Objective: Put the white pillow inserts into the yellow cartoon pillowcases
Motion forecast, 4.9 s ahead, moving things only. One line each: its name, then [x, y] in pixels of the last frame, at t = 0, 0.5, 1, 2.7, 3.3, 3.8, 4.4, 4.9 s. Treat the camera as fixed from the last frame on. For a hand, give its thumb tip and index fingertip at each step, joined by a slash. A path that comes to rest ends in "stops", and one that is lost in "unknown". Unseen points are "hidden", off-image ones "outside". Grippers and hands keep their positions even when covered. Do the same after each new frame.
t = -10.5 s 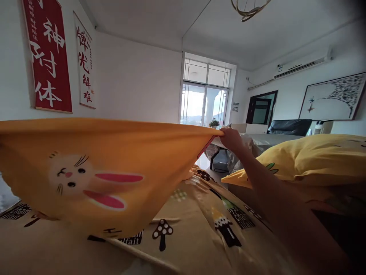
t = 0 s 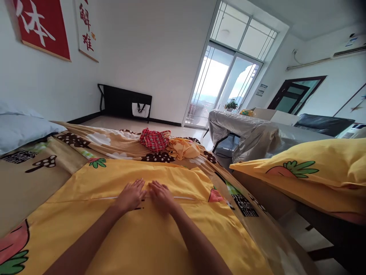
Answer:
yellow cartoon rabbit pillowcase: [143, 218] [148, 179] [149, 167] [139, 202] stops
left hand: [143, 193]/[144, 184] [98, 176]/[104, 175] [100, 160]/[99, 157] unknown
right hand: [152, 191]/[150, 185] [185, 174]/[186, 170] [193, 171]/[194, 166] [182, 177]/[181, 173] [195, 190]/[195, 184] [145, 222]/[143, 201] [146, 258]/[135, 249] [147, 233]/[148, 226]

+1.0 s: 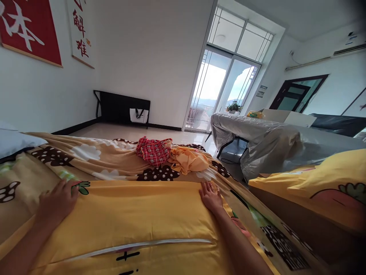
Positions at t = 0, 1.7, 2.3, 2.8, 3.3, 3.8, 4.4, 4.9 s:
yellow cartoon rabbit pillowcase: [137, 231] outside outside outside outside outside [135, 249] [139, 246]
right hand: [202, 190]/[203, 182] [190, 205]/[188, 197] [209, 223]/[207, 210] outside/[134, 261] outside outside outside/[135, 254] outside

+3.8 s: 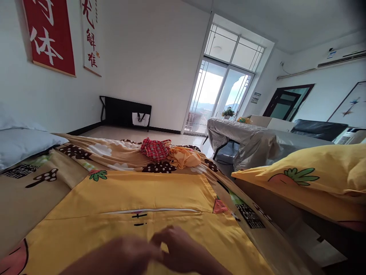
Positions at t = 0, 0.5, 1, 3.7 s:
yellow cartoon rabbit pillowcase: [140, 219] [147, 202] [150, 201] [168, 205]
left hand: [141, 244]/[147, 229] [157, 207]/[160, 193] [155, 208]/[159, 191] [135, 221]/[127, 232]
right hand: [151, 249]/[152, 241] [141, 236]/[144, 220] [144, 234]/[145, 231] [169, 214]/[175, 226]

